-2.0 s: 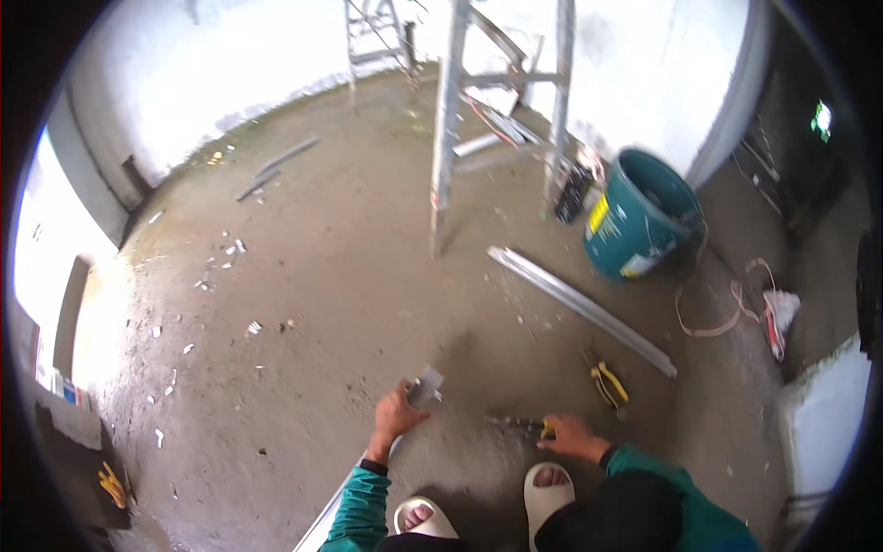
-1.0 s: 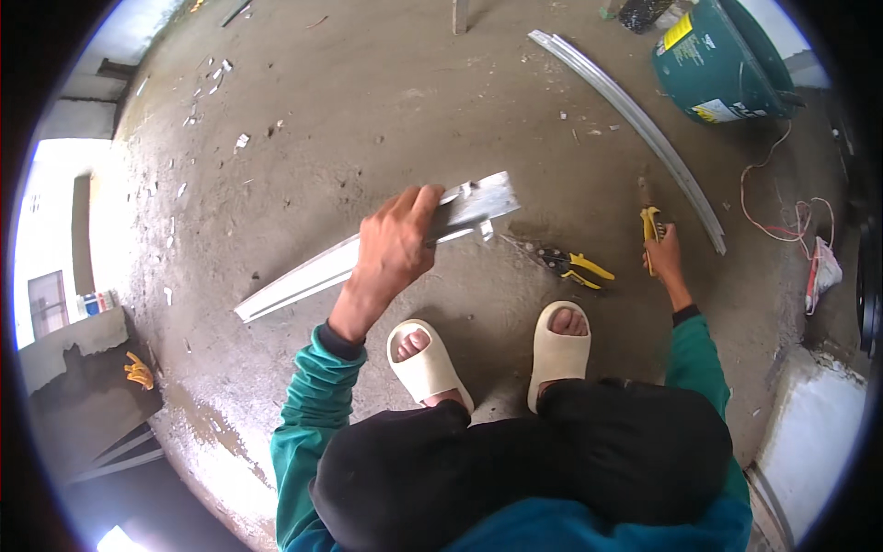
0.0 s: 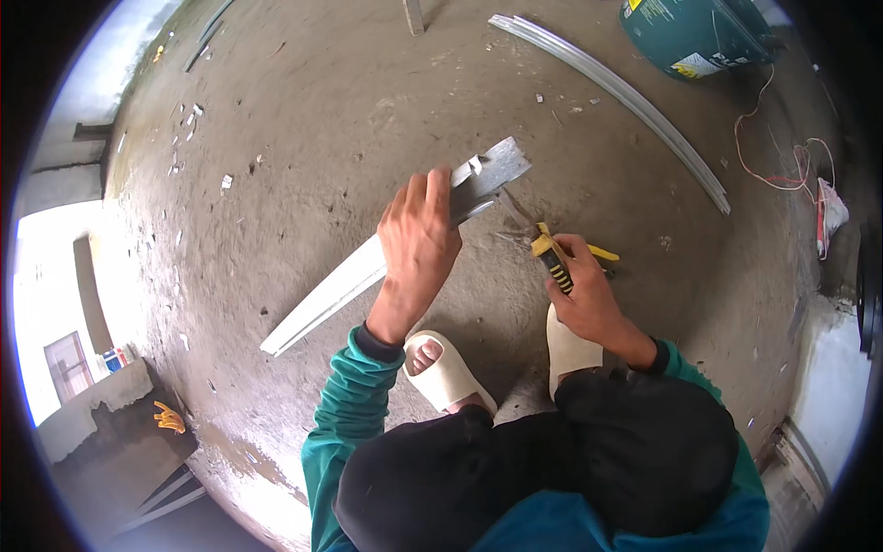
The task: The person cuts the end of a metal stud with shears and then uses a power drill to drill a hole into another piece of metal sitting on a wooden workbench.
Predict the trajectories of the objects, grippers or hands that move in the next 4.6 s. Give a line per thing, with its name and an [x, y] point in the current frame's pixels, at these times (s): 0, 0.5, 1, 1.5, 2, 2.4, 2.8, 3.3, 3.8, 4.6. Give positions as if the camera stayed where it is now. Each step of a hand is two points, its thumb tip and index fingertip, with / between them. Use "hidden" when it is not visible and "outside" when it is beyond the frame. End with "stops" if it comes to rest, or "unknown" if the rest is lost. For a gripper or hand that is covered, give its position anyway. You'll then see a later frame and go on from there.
silver metal stud with notched end: [378, 254] [382, 263] [380, 252] [376, 235] [372, 195] [373, 192] [367, 208] stops
yellow and black tin snips: [555, 246] [555, 246] [555, 246] [555, 246] [562, 248] [567, 245] [615, 234] [563, 243] [571, 227] [612, 228]
yellow-handled pliers: [545, 247] [551, 257] [556, 248] [546, 273] [505, 302] stops
left hand: [435, 209]/[445, 177] [448, 240]/[453, 201] [437, 214]/[436, 180] [421, 225]/[431, 167] [422, 216]/[459, 169] [435, 206]/[467, 163] [451, 206]/[464, 179] [563, 266]/[563, 257] [573, 258]/[547, 223] [434, 216]/[436, 176]
right hand: [551, 281]/[545, 246] [545, 278]/[540, 248] [554, 273]/[555, 236] [553, 293]/[550, 270] [575, 274]/[576, 226] [594, 251]/[586, 220] [617, 262]/[604, 248] [572, 274]/[570, 261] [583, 272]/[578, 252] [599, 292]/[598, 224]

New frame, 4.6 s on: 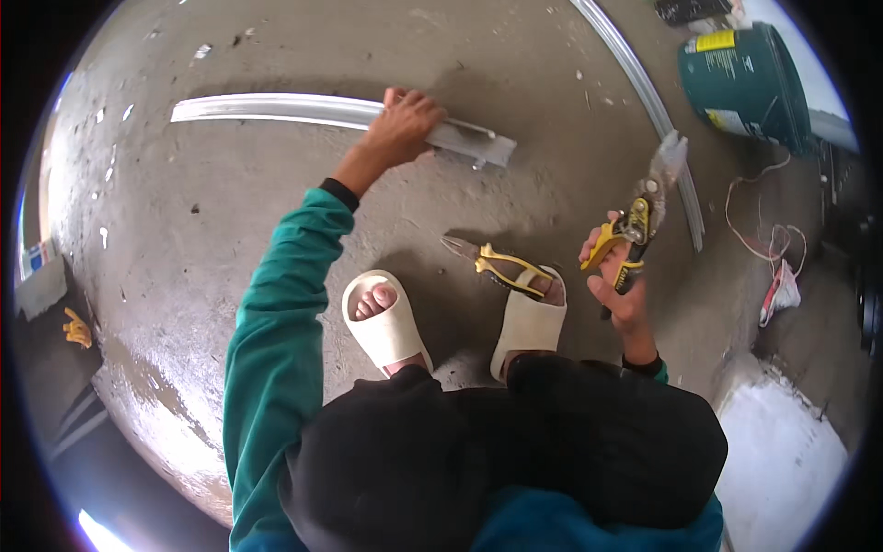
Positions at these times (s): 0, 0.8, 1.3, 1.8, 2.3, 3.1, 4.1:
yellow and black tin snips: [639, 224] [579, 266] [576, 254] [553, 245] [551, 237] stops
left hand: [425, 147]/[445, 107] [399, 123]/[430, 85] [393, 126]/[425, 86] [389, 138]/[428, 96] [397, 135]/[432, 96] [404, 135]/[439, 95] [415, 126]/[449, 93]
right hand: [595, 280]/[609, 214] [601, 291]/[593, 255] [596, 292]/[594, 254] [579, 301]/[574, 252] [578, 287]/[575, 238] [572, 279]/[572, 238] [580, 282]/[575, 250]

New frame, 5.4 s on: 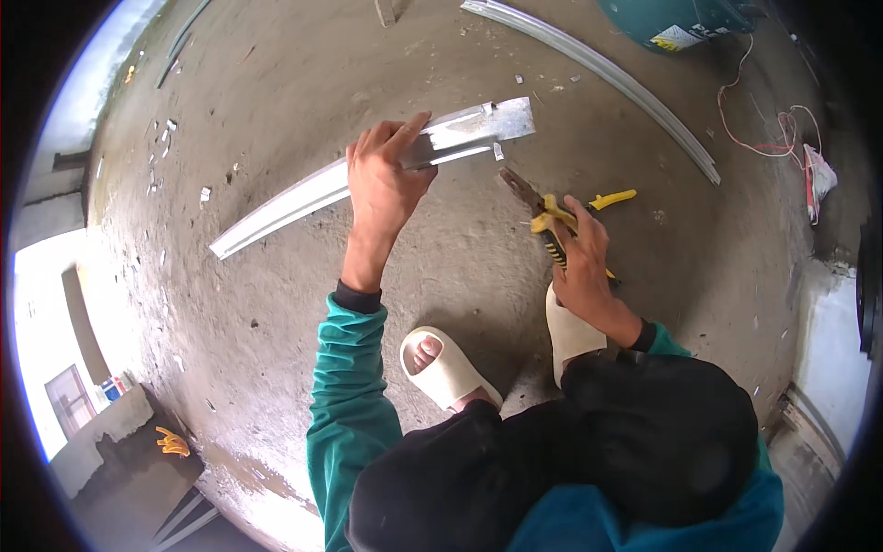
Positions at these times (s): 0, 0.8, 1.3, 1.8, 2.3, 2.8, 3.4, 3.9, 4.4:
silver metal stud with notched end: [348, 177] [355, 179] [332, 159] [352, 207] [351, 228] [357, 227] [368, 236] [366, 241] [360, 210]
yellow and black tin snips: [579, 215] [579, 215] [579, 215] [579, 215] [578, 223] [602, 235] [579, 273] [575, 279] [568, 279]
yellow-handled pliers: [548, 218] [543, 230] [527, 272] [524, 304] stops
left hand: [426, 158]/[428, 111] [431, 171]/[434, 123] [396, 144]/[393, 95] [418, 213]/[430, 162] [422, 240]/[429, 189] [434, 239]/[442, 190] [438, 235]/[445, 207] [435, 241]/[442, 219] [425, 231]/[435, 213]
right hand: [560, 258]/[553, 215] [557, 280]/[547, 276] [548, 300]/[538, 285] [551, 290]/[555, 237] [598, 263]/[596, 190] [624, 267]/[615, 239] [631, 313]/[604, 279] [623, 317]/[606, 305] [654, 288]/[601, 314]

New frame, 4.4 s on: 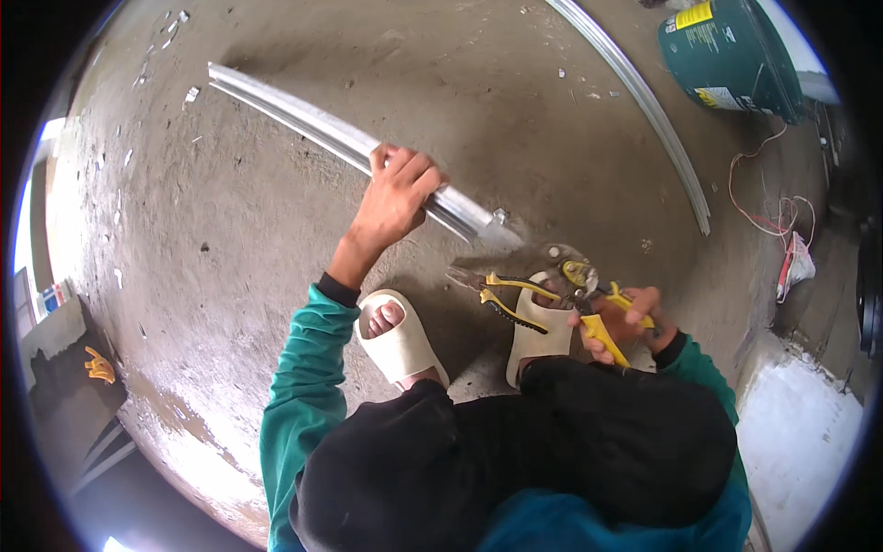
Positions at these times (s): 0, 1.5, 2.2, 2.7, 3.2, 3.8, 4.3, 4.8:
silver metal stud with notched end: [359, 148] [358, 132] [360, 131] [364, 128] [363, 124] [367, 150] [372, 155] [374, 149]
yellow and black tin snips: [579, 283] [571, 260] [565, 260] [568, 256] [570, 252] [552, 305] [548, 305] [553, 294]
left hand: [420, 190]/[440, 174] [397, 189]/[437, 156] [405, 186]/[443, 157] [409, 183]/[448, 155] [410, 181]/[448, 148] [403, 210]/[441, 178] [408, 210]/[443, 182] [410, 195]/[445, 172]
right hand: [640, 313]/[580, 323] [609, 302]/[597, 257] [593, 306]/[594, 270] [599, 293]/[593, 260] [593, 292]/[600, 263] [573, 342]/[576, 328] [566, 346]/[575, 350] [577, 341]/[580, 345]

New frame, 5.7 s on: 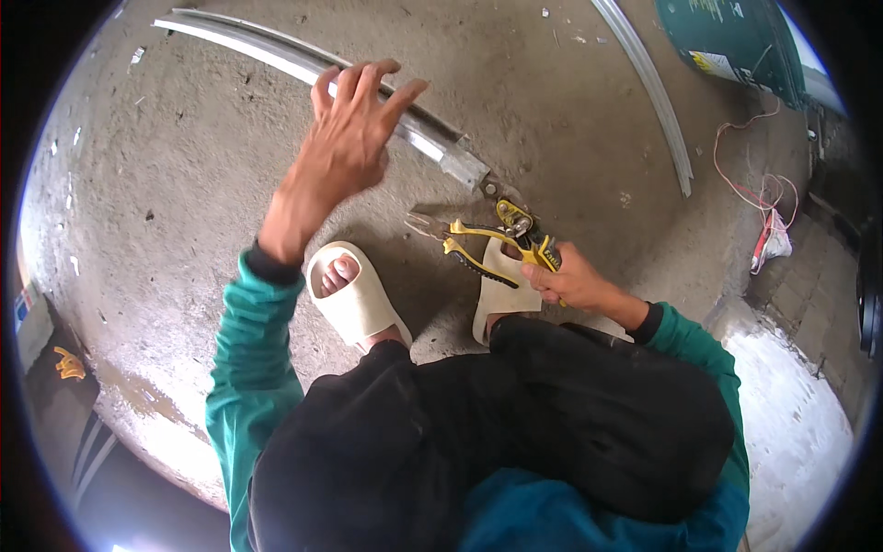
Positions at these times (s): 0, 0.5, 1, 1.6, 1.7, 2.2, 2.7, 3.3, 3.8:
silver metal stud with notched end: [328, 75] [321, 79] [301, 73] [306, 72] [306, 69] [284, 98] stops
yellow and black tin snips: [521, 229] [496, 218] [493, 218] [535, 208] [543, 204] [544, 164] [521, 153] [509, 154] [509, 153]
left hand: [382, 112]/[415, 84] [507, 266]/[490, 227] [339, 102]/[380, 73] [357, 101]/[387, 75] [352, 94]/[380, 72] [503, 201]/[493, 142] [526, 216]/[501, 163] [527, 196]/[485, 150] [518, 198]/[491, 175]
right hand: [521, 264]/[531, 275] [490, 249]/[501, 244] [499, 260]/[509, 257] [552, 252]/[562, 250] [558, 248]/[563, 248] [531, 215]/[525, 216] [504, 206]/[508, 201] [494, 206]/[500, 199] [491, 196]/[496, 194]

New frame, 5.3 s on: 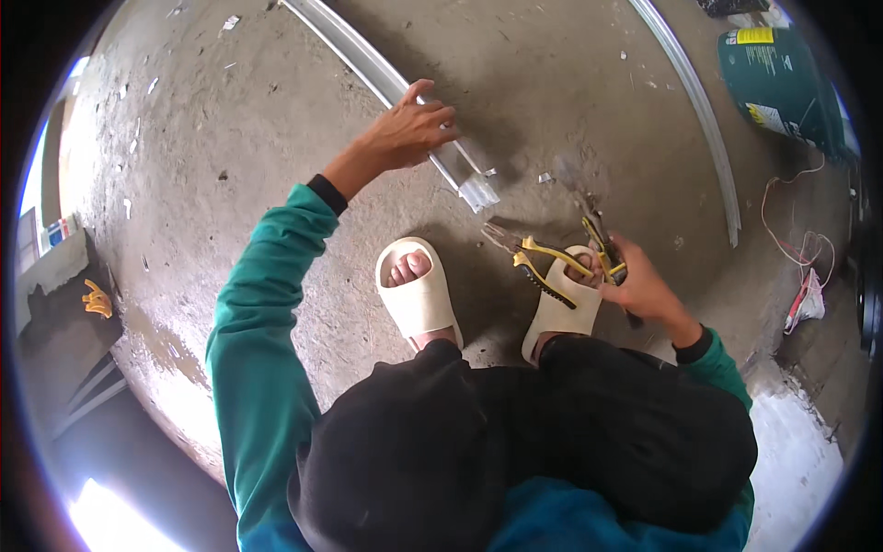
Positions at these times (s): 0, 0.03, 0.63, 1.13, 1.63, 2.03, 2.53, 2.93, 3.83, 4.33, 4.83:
silver metal stud with notched end: [389, 86] [393, 84] [404, 73] [407, 76] [406, 72] [408, 71] [410, 72] [415, 69] [427, 61] [424, 65] [421, 68]
yellow and black tin snips: [596, 232] [594, 230] [583, 249] [579, 247] [581, 245] [580, 245] [582, 247] [584, 243] [587, 238] [584, 234] [576, 239]
left hand: [424, 148]/[458, 127] [425, 145]/[459, 126] [409, 145]/[468, 99] [418, 148]/[478, 106] [423, 146]/[481, 108] [427, 141]/[482, 106] [437, 152]/[485, 117] [440, 147]/[490, 112] [450, 141]/[507, 105] [453, 138]/[506, 103] [455, 131]/[490, 97]
right hand: [599, 281]/[592, 251] [605, 283]/[597, 250] [606, 300]/[598, 249] [601, 302]/[594, 251] [603, 304]/[596, 252] [604, 300]/[601, 251] [594, 291]/[596, 249] [591, 288]/[594, 244] [591, 276]/[599, 242] [587, 274]/[594, 239] [586, 290]/[581, 239]

